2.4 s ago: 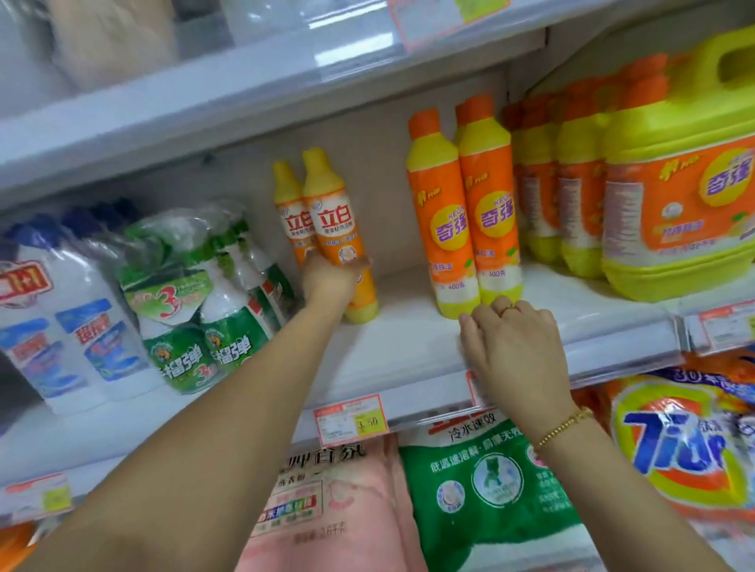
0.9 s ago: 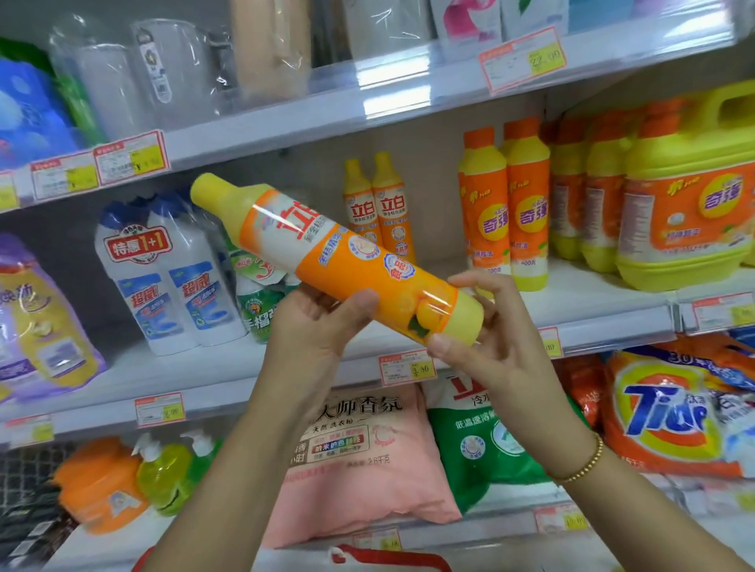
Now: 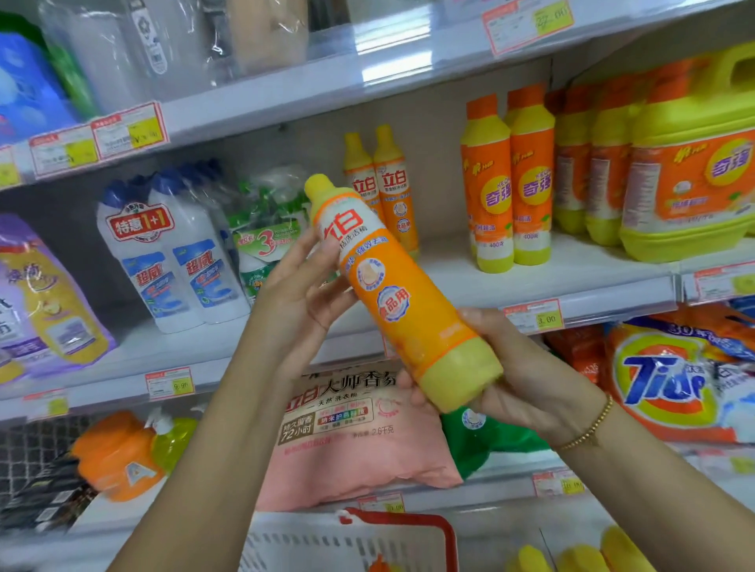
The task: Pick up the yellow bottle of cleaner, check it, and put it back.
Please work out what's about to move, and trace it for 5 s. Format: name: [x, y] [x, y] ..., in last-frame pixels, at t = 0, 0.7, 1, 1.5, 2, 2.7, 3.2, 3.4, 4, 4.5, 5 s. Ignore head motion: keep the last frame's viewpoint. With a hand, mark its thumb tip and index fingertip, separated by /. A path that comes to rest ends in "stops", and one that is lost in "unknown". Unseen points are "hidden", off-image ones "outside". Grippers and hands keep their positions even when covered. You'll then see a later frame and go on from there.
yellow dish soap bottle with orange label: [399, 295] [458, 360] [648, 567] outside outside hidden hidden hidden hidden hidden hidden
yellow dish soap bottle with orange label: [362, 183] [362, 183] [362, 183] [362, 183] [362, 183] [364, 199] [354, 204] [352, 213] [363, 233] [343, 246] [330, 247]
left hand: [336, 239]/[344, 223] [418, 273]/[425, 265] outside/[648, 461] outside outside [402, 230]/[398, 227] [384, 222]/[372, 219] [387, 231]/[366, 224] [393, 290]/[369, 245] [362, 237]/[360, 222] [357, 230]/[337, 213]
right hand: [456, 313]/[389, 345] [527, 430]/[479, 411] [657, 503]/[645, 490] [696, 543]/[690, 533] [649, 497]/[656, 502] [484, 268]/[495, 287] [479, 264]/[493, 288] [476, 268]/[492, 291] [428, 301]/[437, 257] [401, 323]/[421, 257] [409, 300]/[397, 274]

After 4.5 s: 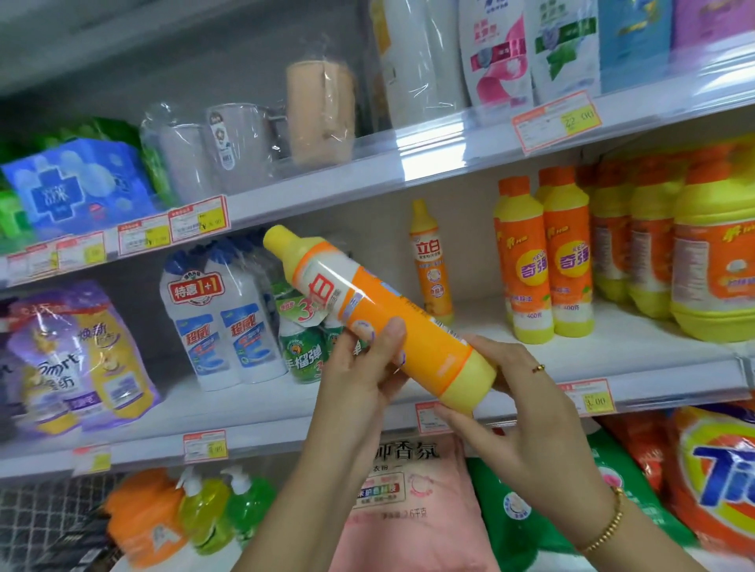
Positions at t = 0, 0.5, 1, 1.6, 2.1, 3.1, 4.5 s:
yellow dish soap bottle with orange label: [380, 321] [368, 324] [393, 380] [405, 379] [435, 329] [409, 275] [380, 256]
yellow dish soap bottle with orange label: [431, 264] [431, 264] [431, 264] [431, 264] [431, 264] [431, 264] [450, 282]
left hand: [401, 324]/[398, 303] [395, 317]/[376, 295] [326, 307]/[355, 299] [362, 324]/[387, 338] [432, 307]/[420, 303] [424, 299]/[406, 289] [453, 300]/[416, 263]
right hand: [438, 410]/[458, 342] [447, 392]/[433, 357] [441, 421]/[397, 425] [461, 365]/[394, 417] [464, 409]/[455, 379] [454, 347]/[477, 347] [446, 341]/[458, 307]

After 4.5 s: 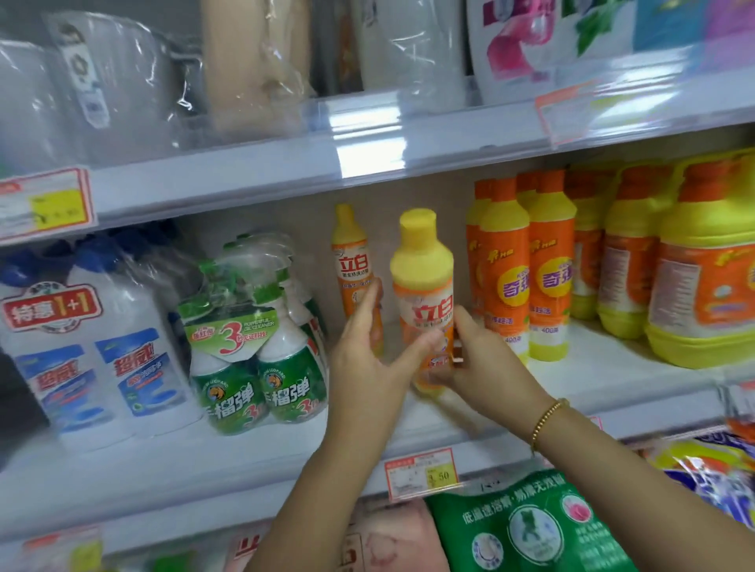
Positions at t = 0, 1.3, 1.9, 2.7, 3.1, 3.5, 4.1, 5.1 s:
yellow dish soap bottle with orange label: [423, 302] [264, 358] [327, 403] [396, 445] [439, 365] [439, 312] [413, 280] [390, 266]
left hand: [443, 334]/[387, 279] [247, 396]/[264, 331] [220, 428]/[277, 341] [317, 371]/[353, 350] [458, 364]/[442, 349] [437, 301]/[422, 305] [385, 333]/[363, 321] [377, 326]/[368, 331]
right hand: [419, 375]/[433, 332] [427, 427]/[378, 396] outside/[367, 528] outside/[398, 536] [505, 426]/[480, 411] [433, 353]/[450, 354] [402, 328]/[413, 306] [425, 324]/[438, 338]

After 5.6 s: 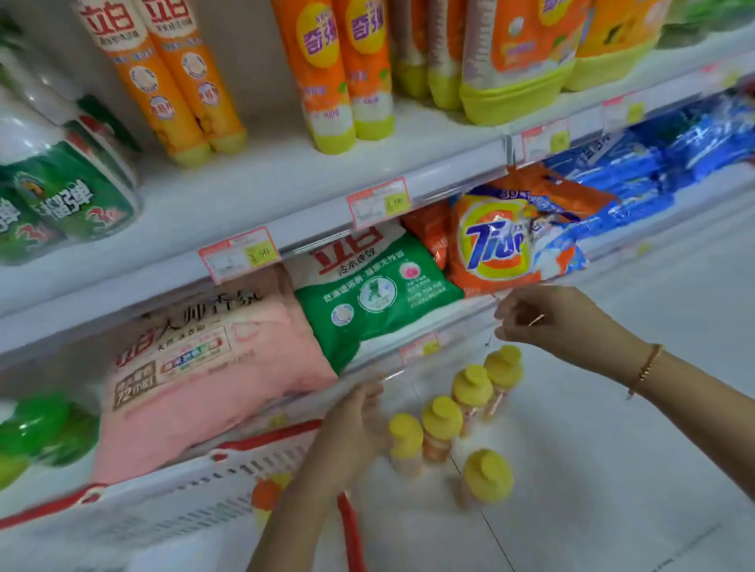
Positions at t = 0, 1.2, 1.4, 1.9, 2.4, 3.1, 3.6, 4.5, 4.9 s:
yellow dish soap bottle with orange label: [406, 443] [204, 236] hidden [86, 60] [138, 84] [130, 62] [131, 62] [146, 76] [146, 76]
yellow dish soap bottle with orange label: [440, 428] [464, 141] outside [167, 21] [188, 52] [174, 44] [180, 45] stops
yellow dish soap bottle with orange label: [471, 399] [471, 399] [471, 399] [471, 399] [471, 399] [471, 399] [471, 399] [471, 399] [449, 428]
left hand: [409, 449]/[391, 396] [308, 261]/[210, 180] outside outside [205, 171]/[166, 130] [195, 130]/[142, 127] [185, 147]/[152, 136] [439, 408]/[428, 380] [453, 437]/[446, 421]
right hand: [496, 336]/[500, 324] [424, 190]/[437, 98] outside outside [219, 157]/[229, 126] [198, 130]/[224, 110] [226, 136]/[235, 136] [499, 284]/[505, 286] [502, 409]/[504, 373]

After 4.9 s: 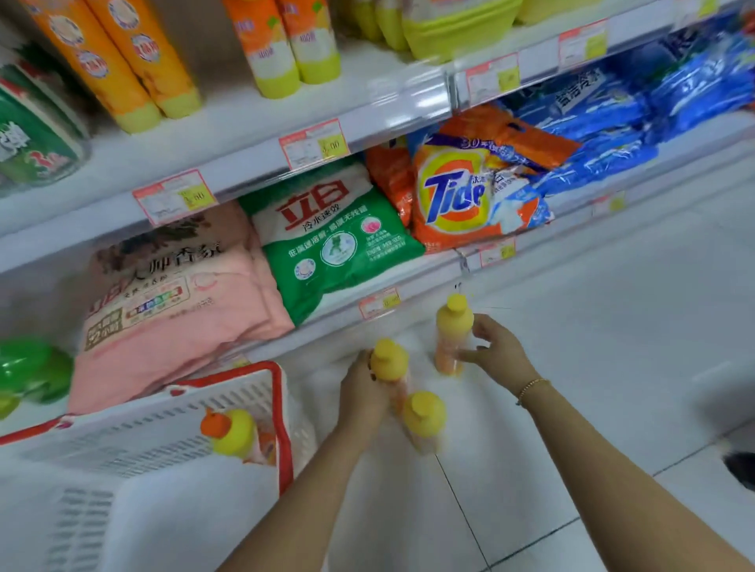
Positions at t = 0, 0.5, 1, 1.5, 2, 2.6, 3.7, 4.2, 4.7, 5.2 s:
yellow dish soap bottle with orange label: [423, 421] [423, 421] hidden hidden hidden hidden [420, 427] [224, 81] outside outside
yellow dish soap bottle with orange label: [390, 372] [354, 297] outside outside [57, 13] [57, 14] [66, 17] stops
yellow dish soap bottle with orange label: [452, 335] [433, 299] outside outside outside outside outside stops
left hand: [402, 383]/[392, 367] [376, 312]/[351, 275] outside outside [121, 85]/[61, 50] [108, 82]/[65, 62] [435, 450]/[416, 423] [343, 248]/[317, 192] [154, 150]/[134, 115] [115, 131]/[75, 83]
right hand: [454, 359]/[460, 326] [426, 313]/[436, 282] outside outside [164, 102]/[153, 38] [165, 95]/[183, 56] [413, 444]/[413, 405] [305, 221]/[323, 156] [87, 47]/outside [95, 50]/[116, 20]

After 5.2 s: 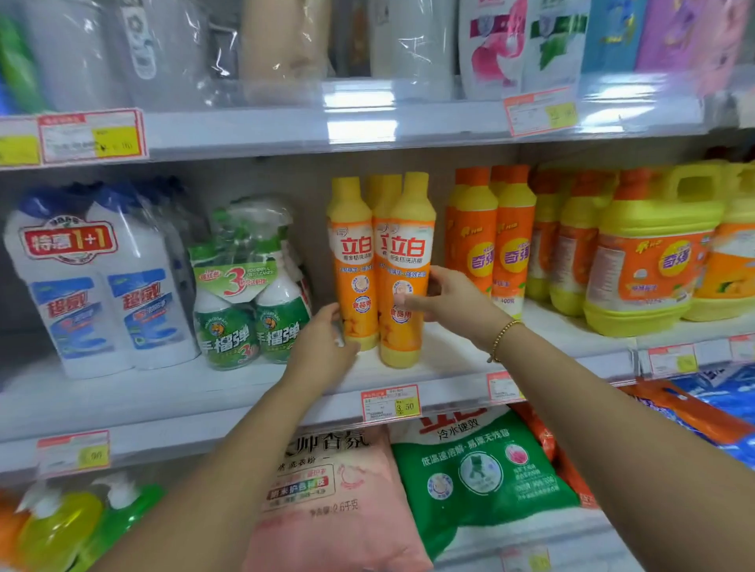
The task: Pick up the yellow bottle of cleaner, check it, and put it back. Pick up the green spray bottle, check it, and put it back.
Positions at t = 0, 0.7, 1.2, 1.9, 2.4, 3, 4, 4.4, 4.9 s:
yellow dish soap bottle with orange label: [405, 271] [393, 274] [386, 260] stops
green and white spray bottle twin pack: [244, 291] [244, 291] [252, 283] [272, 293] [276, 254] [298, 236] [258, 221] [332, 186] [397, 322]
left hand: [359, 339]/[343, 302] [356, 341]/[342, 308] [242, 291]/[196, 269] [249, 337]/[207, 286] [232, 306]/[166, 232] [170, 225]/[200, 218] [215, 236]/[229, 236] [112, 182]/[157, 190] unknown
right hand: [392, 298]/[399, 278] [386, 323]/[406, 283] [370, 372]/[365, 380] [349, 374]/[376, 302] [328, 357]/[378, 262] [293, 356]/[318, 253] [243, 386]/[222, 233] [270, 347]/[360, 221] unknown

